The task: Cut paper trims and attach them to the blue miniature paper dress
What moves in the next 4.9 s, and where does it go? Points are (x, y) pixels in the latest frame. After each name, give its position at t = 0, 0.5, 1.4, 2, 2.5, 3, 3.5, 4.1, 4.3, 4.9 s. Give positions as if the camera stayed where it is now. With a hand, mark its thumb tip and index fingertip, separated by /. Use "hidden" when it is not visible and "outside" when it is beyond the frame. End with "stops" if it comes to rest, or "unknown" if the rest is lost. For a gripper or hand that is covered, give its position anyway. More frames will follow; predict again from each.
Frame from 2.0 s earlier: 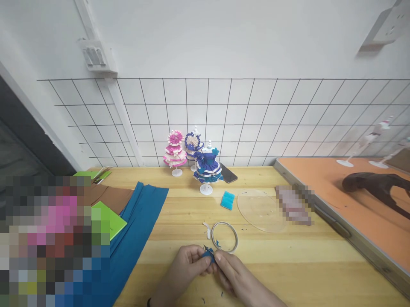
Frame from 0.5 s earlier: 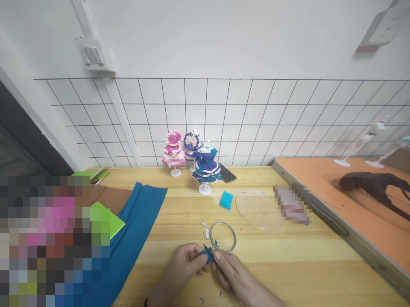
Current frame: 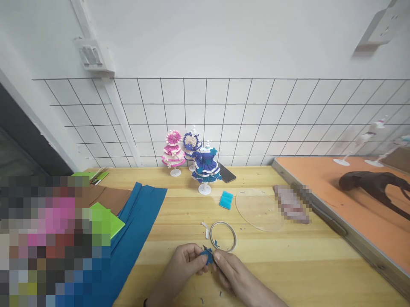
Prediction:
small teal paper piece: (208, 255) (207, 256) (206, 256) (205, 255) (204, 255) (204, 255) (204, 254) (206, 259) (209, 269) (209, 253)
black and yellow thread snips: (216, 263) (215, 263) (216, 264) (216, 264) (216, 264) (216, 264) (216, 264) (228, 240) (223, 253) (226, 246)
left hand: (210, 255)/(207, 263) (209, 254)/(206, 264) (208, 252)/(206, 260) (206, 251)/(204, 258) (205, 249)/(203, 256) (205, 249)/(203, 256) (206, 249)/(202, 256) (206, 255)/(202, 262) (212, 266)/(208, 272) (211, 255)/(214, 260)
right hand: (216, 251)/(210, 276) (216, 251)/(215, 279) (216, 251)/(219, 277) (216, 252)/(220, 276) (216, 252)/(221, 278) (215, 252)/(221, 277) (216, 252)/(219, 276) (218, 249)/(224, 253) (213, 263)/(216, 261) (214, 253)/(219, 253)

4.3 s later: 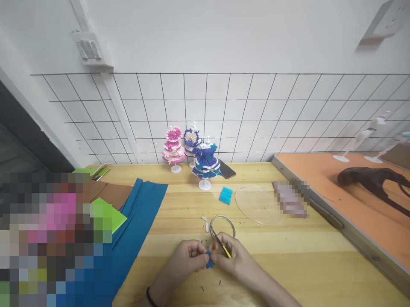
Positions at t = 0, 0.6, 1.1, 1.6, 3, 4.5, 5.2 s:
small teal paper piece: (209, 259) (209, 245) (206, 243) (206, 244) (206, 244) (205, 246) (206, 247)
black and yellow thread snips: (222, 245) (225, 238) (223, 238) (221, 240) (216, 255) stops
left hand: (212, 257)/(208, 262) (211, 247)/(214, 252) (209, 242)/(207, 252) stops
right hand: (213, 254)/(216, 252) (214, 244)/(219, 245) (212, 243)/(218, 246) (212, 244)/(213, 245) (212, 239)/(209, 261) (212, 245)/(211, 267) (212, 244)/(212, 267)

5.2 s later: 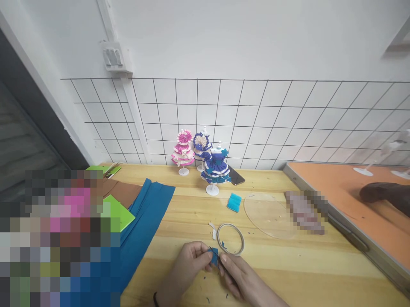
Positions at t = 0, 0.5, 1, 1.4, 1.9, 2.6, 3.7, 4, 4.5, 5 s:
left hand: (215, 252)/(214, 261) (216, 252)/(214, 260) (215, 252)/(214, 261) (215, 252)/(214, 261) (218, 252)/(216, 262) (221, 258)/(217, 265) (220, 259)/(215, 267) stops
right hand: (221, 253)/(220, 277) (222, 252)/(221, 278) (223, 252)/(221, 277) (224, 252)/(223, 277) (223, 250)/(224, 275) (224, 251)/(225, 283) stops

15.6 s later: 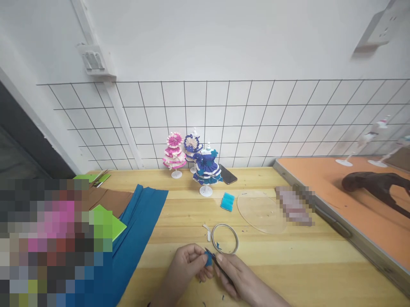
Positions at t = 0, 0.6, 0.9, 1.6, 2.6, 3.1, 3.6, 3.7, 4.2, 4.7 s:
small teal paper piece: (209, 258) (208, 257) (208, 257) (207, 257) (210, 261) (212, 257) (210, 255) (211, 256) (208, 251) (207, 250)
black and yellow thread snips: (219, 266) (220, 267) (220, 267) (220, 267) (219, 252) (222, 250) (223, 244) (222, 250) (240, 227) (245, 234)
right hand: (218, 252)/(213, 280) (218, 254)/(216, 283) (218, 252)/(220, 282) (219, 253)/(219, 281) (210, 260)/(212, 271) (212, 255)/(215, 265) (216, 248)/(217, 259) (213, 253)/(215, 264) (237, 231)/(237, 234) (244, 238)/(240, 241)

